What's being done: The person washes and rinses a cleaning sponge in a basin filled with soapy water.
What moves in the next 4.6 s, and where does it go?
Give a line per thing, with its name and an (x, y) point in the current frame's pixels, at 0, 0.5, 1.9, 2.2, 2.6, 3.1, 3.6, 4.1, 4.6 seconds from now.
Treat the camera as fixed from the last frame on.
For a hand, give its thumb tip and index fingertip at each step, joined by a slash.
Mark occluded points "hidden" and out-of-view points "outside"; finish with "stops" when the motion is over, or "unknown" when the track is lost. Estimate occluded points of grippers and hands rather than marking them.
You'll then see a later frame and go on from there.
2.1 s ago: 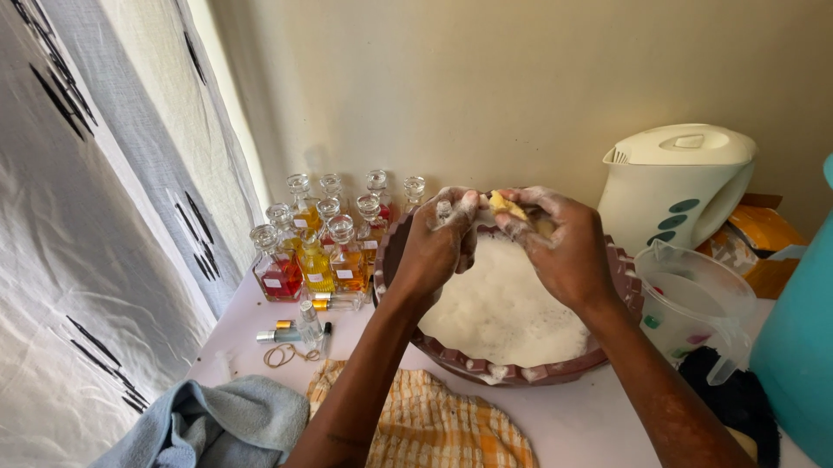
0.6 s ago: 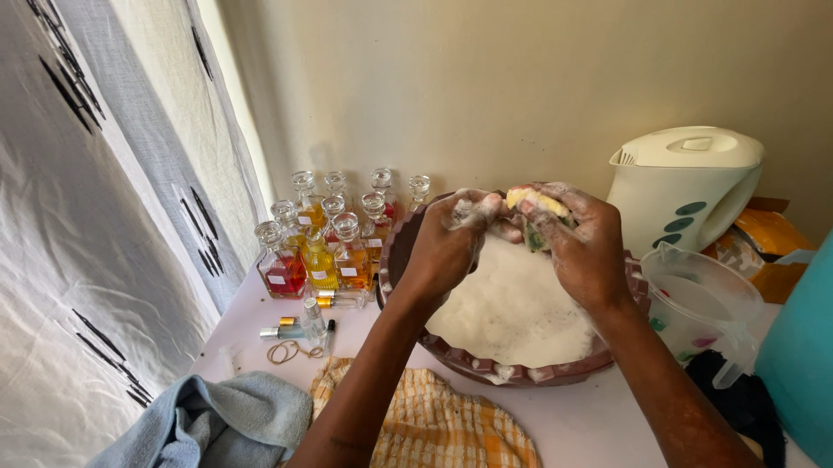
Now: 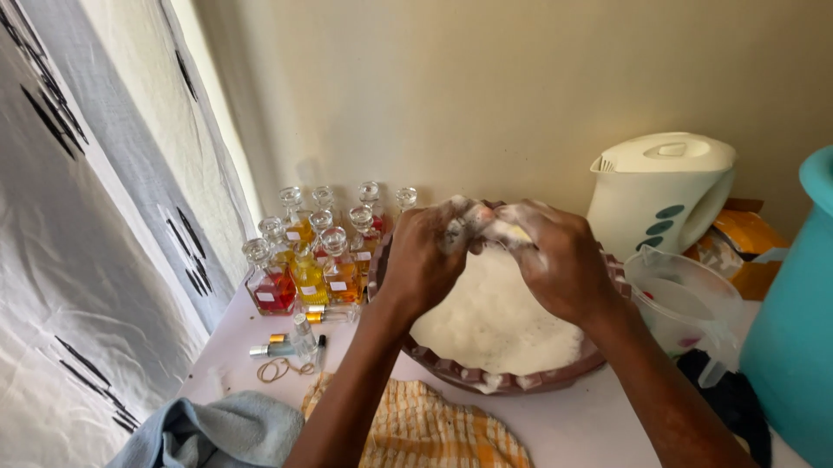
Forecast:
yellow and green sponge: (513, 231) (502, 238) (514, 233) (499, 251) (522, 229) (519, 230) (506, 230) stops
small clear glass vial: (492, 220) (484, 230) (486, 238) (492, 230) (499, 220) (497, 221) (483, 223) stops
left hand: (478, 213)/(480, 239) (474, 227)/(471, 251) (476, 235)/(479, 233) (497, 194)/(478, 202) (479, 236)/(471, 255) (447, 371)/(453, 369) (448, 352)/(455, 351) (442, 340)/(444, 341) (451, 371)/(467, 363)
right hand: (504, 236)/(497, 220) (506, 245)/(497, 231) (494, 243)/(494, 215) (474, 264)/(473, 248) (491, 241)/(499, 229) (495, 239)/(497, 232) (482, 241)/(481, 226) stops

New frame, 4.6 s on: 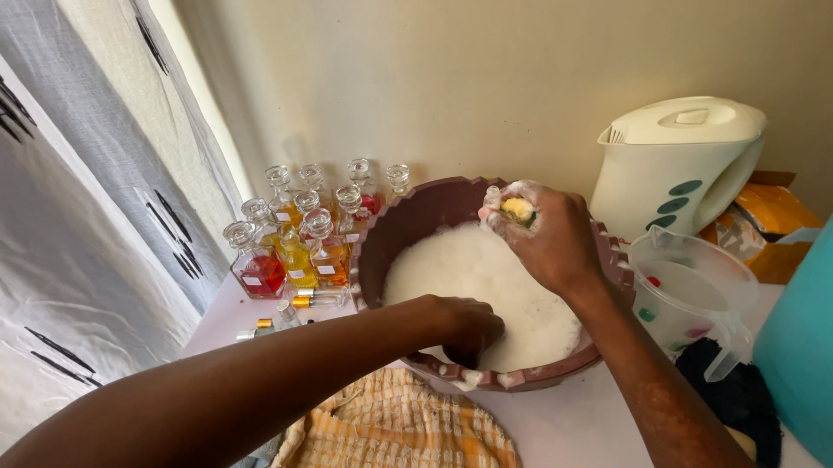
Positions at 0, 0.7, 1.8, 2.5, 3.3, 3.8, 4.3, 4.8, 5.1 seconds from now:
yellow and green sponge: (518, 211) (513, 212) (508, 214) (510, 219) (500, 223) stops
small clear glass vial: (492, 200) (487, 204) (481, 204) (482, 209) (474, 214) stops
left hand: (460, 355)/(476, 347) (485, 360)/(486, 356) (485, 345)/(494, 337) (470, 323)/(481, 300) (444, 354)/(446, 352) (455, 336)/(453, 327) (461, 345)/(471, 333) (456, 349)/(461, 338) (466, 363)/(468, 364)
right hand: (490, 217)/(496, 202) (486, 223)/(490, 206) (479, 221)/(484, 206) (478, 224)/(488, 211) (472, 227)/(478, 212) stops

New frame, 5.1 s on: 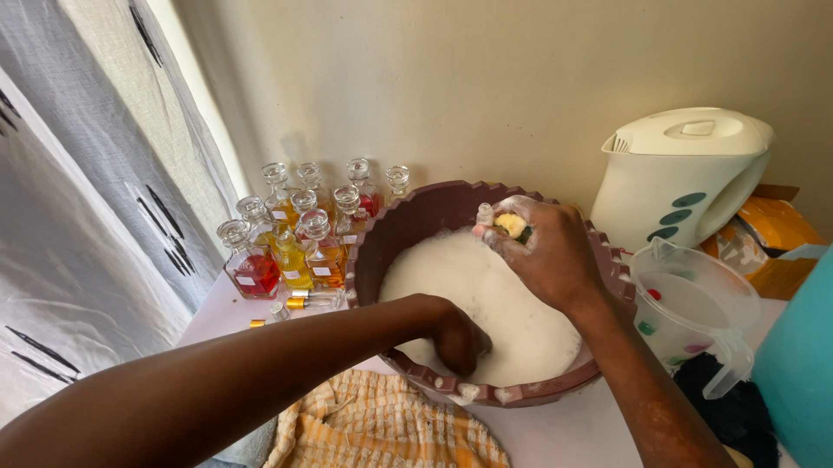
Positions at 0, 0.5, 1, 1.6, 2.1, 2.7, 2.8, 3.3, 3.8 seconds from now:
left hand: (468, 369)/(469, 370) (509, 364)/(486, 370) (549, 360)/(529, 366) (516, 364)/(510, 349) (459, 332)/(462, 319) (477, 359)/(450, 361) (479, 349)/(455, 353) (464, 282)/(470, 277) (494, 276)/(493, 267)
right hand: (483, 226)/(487, 212) (482, 228)/(488, 211) (480, 230)/(484, 212) (483, 230)/(488, 211) (482, 234)/(483, 220) (477, 239)/(479, 225) (474, 241)/(475, 226) (481, 228)/(485, 213) (488, 230)/(491, 210)

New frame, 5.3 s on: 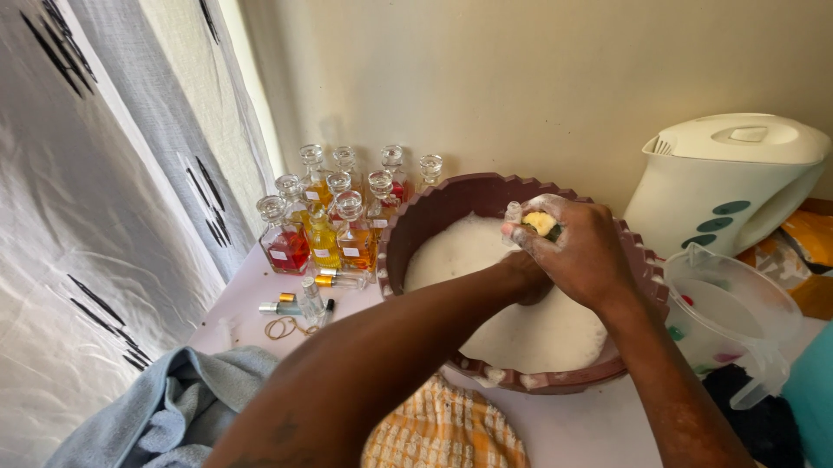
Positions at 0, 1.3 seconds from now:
yellow and green sponge: (540, 225) (576, 200)
small clear glass vial: (513, 214) (552, 186)
left hand: (540, 271)/(533, 273) (528, 260)/(524, 243)
right hand: (519, 228)/(524, 215) (547, 204)/(553, 196)

